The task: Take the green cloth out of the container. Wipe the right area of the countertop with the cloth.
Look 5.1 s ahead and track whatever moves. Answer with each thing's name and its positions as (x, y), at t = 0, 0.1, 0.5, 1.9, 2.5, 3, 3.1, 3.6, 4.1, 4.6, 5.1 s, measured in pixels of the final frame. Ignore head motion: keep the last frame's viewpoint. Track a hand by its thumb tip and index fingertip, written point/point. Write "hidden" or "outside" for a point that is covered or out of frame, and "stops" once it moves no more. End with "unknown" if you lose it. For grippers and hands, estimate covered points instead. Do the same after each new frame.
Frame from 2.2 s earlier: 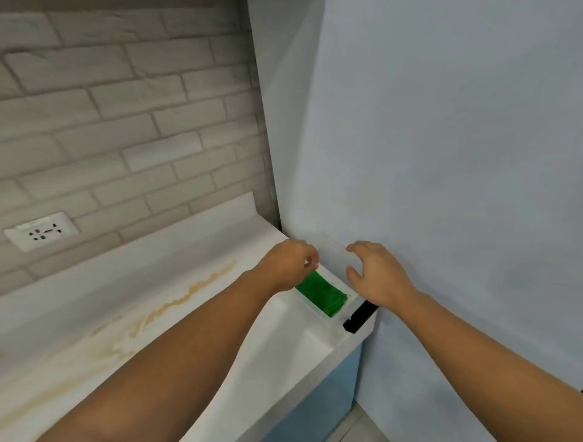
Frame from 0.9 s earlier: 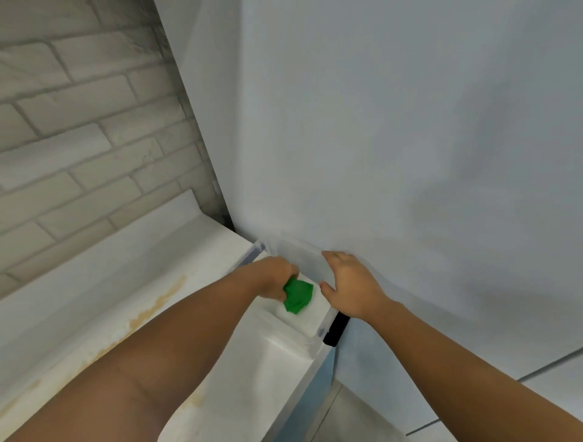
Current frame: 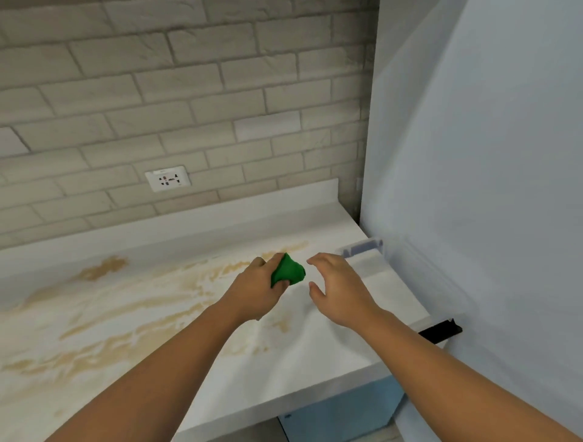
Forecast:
green cloth: (287, 272) (273, 286) (227, 357) (249, 333) (235, 328) (233, 340) (230, 330) (261, 343) (258, 322) (251, 332) (262, 331)
left hand: (287, 277)/(284, 249) (271, 292)/(265, 265) (228, 365)/(212, 339) (259, 343)/(257, 320) (249, 337)/(242, 316) (239, 355)/(239, 329) (240, 339)/(237, 318) (265, 361)/(269, 333) (274, 329)/(266, 308) (262, 333)/(250, 313) (266, 340)/(269, 319)
right hand: (310, 281)/(309, 257) (303, 296)/(301, 272) (294, 352)/(292, 327) (308, 338)/(314, 312) (305, 342)/(314, 310) (304, 344)/(314, 310) (304, 343)/(315, 310) (303, 344)/(314, 310) (305, 326)/(313, 302) stops

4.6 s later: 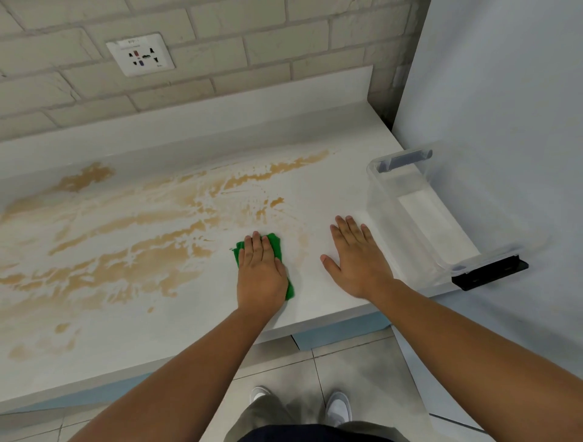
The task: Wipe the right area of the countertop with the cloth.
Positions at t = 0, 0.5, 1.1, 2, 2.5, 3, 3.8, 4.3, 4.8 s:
green cloth: (262, 255) (275, 255) (303, 218) (316, 207) (365, 249) (344, 266) (311, 273) (231, 235) (231, 204)
left hand: (275, 257)/(261, 234) (280, 265)/(282, 241) (303, 226)/(311, 206) (318, 216)/(324, 196) (362, 265)/(377, 247) (339, 280)/(358, 260) (308, 288)/(324, 263) (238, 242)/(236, 220) (239, 209)/(236, 190)
right hand: (325, 253)/(335, 222) (325, 253)/(335, 223) (326, 254)/(339, 222) (353, 293)/(367, 266) (369, 325)/(381, 293) (371, 339)/(382, 304) (354, 287)/(351, 290) (307, 232)/(319, 216) (307, 227)/(320, 207)

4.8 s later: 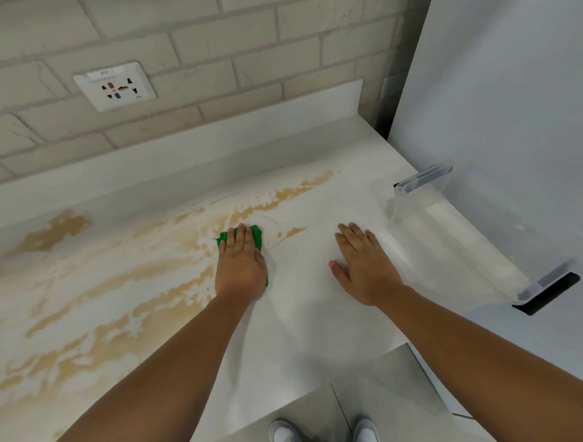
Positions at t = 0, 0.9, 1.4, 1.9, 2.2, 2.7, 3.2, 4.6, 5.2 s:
green cloth: (242, 242) (294, 253) (300, 223) (287, 236) (321, 207) (340, 253) (308, 216) (270, 239) (251, 221)
left hand: (253, 248)/(245, 226) (290, 265)/(302, 246) (302, 230)/(307, 208) (288, 244)/(293, 222) (324, 214)/(328, 193) (336, 265)/(352, 248) (316, 224)/(315, 202) (281, 251)/(278, 224) (262, 224)/(253, 206)
right hand: (334, 260)/(340, 233) (329, 261)/(339, 232) (327, 261)/(339, 233) (349, 265)/(356, 246) (354, 276)/(361, 255) (356, 275)/(370, 250) (353, 273)/(369, 247) (320, 252)/(329, 229) (324, 217)/(332, 204)

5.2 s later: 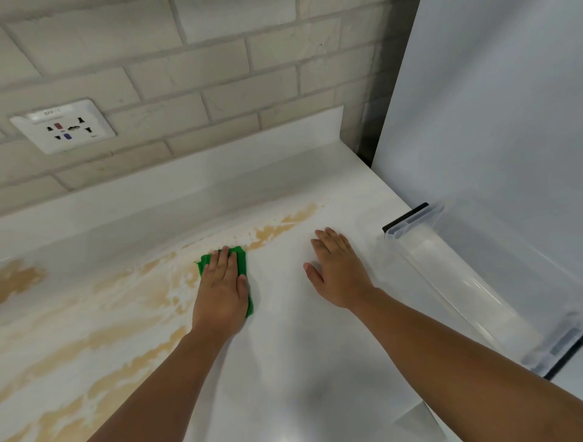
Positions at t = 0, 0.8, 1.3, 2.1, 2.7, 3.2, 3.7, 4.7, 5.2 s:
green cloth: (228, 270) (249, 229) (238, 261) (243, 246) (300, 257) (356, 345) (275, 362) (229, 332) (228, 245)
left hand: (240, 274)/(231, 251) (260, 232)/(256, 212) (240, 271)/(247, 247) (247, 253)/(250, 231) (304, 272)/(311, 244) (356, 368)/(371, 334) (290, 376)/(276, 331) (244, 337)/(226, 308) (237, 249)/(229, 228)
right hand: (309, 262)/(317, 244) (308, 260)/(320, 236) (310, 260)/(320, 237) (319, 256)/(324, 238) (362, 340)/(365, 310) (392, 392)/(388, 343) (404, 387)/(389, 337) (344, 344)/(341, 303) (317, 267)/(327, 247)

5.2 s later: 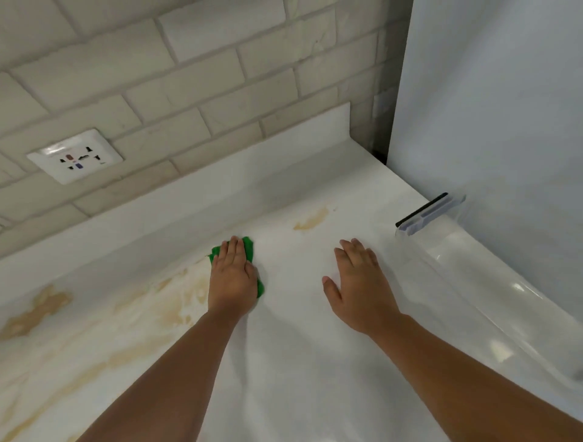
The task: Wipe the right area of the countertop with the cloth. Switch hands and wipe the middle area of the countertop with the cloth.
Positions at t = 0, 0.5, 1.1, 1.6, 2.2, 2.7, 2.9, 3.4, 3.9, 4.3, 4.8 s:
green cloth: (237, 257) (251, 206) (299, 202) (253, 211) (328, 193) (316, 223) (315, 217) (323, 192) (302, 240) (294, 254) (324, 230)
left hand: (246, 261)/(238, 240) (258, 208)/(253, 191) (300, 208)/(307, 190) (257, 215)/(258, 199) (325, 192)/(342, 178) (315, 206)/(328, 198) (319, 221)/(319, 213) (324, 203)/(334, 188) (302, 249)/(318, 235) (243, 252)/(256, 243) (239, 254)/(249, 243)
right hand: (328, 276)/(340, 253) (330, 271)/(348, 246) (326, 267)/(346, 240) (325, 267)/(346, 241) (321, 268)/(346, 237) (322, 267)/(346, 239) (325, 267)/(347, 238) (325, 267)/(346, 237) (329, 266)/(347, 239) (269, 279)/(282, 259) (295, 246)/(311, 237)

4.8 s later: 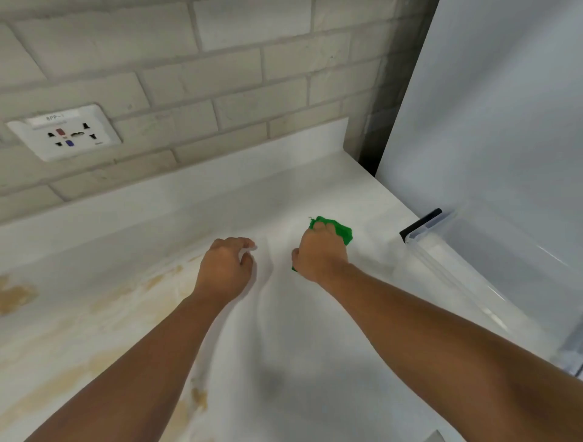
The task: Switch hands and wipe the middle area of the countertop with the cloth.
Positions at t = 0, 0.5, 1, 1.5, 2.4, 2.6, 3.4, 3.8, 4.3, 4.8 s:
green cloth: (328, 235) (364, 233) (355, 222) (375, 215) (251, 199) (247, 214) (339, 298) (356, 351) (307, 392) outside
left hand: (244, 254)/(254, 243) (262, 241)/(266, 243) (274, 241)/(268, 232) (271, 242)/(267, 230) (255, 234)/(251, 216) (243, 236)/(240, 221) (256, 329)/(258, 306) (253, 436)/(249, 405) outside outside
right hand: (299, 249)/(313, 241) (338, 243)/(368, 224) (337, 231)/(353, 211) (351, 222)/(375, 204) (253, 213)/(244, 192) (249, 231)/(238, 212) (342, 323)/(332, 287) (357, 390)/(342, 336) (299, 433)/(292, 375) outside/(209, 433)

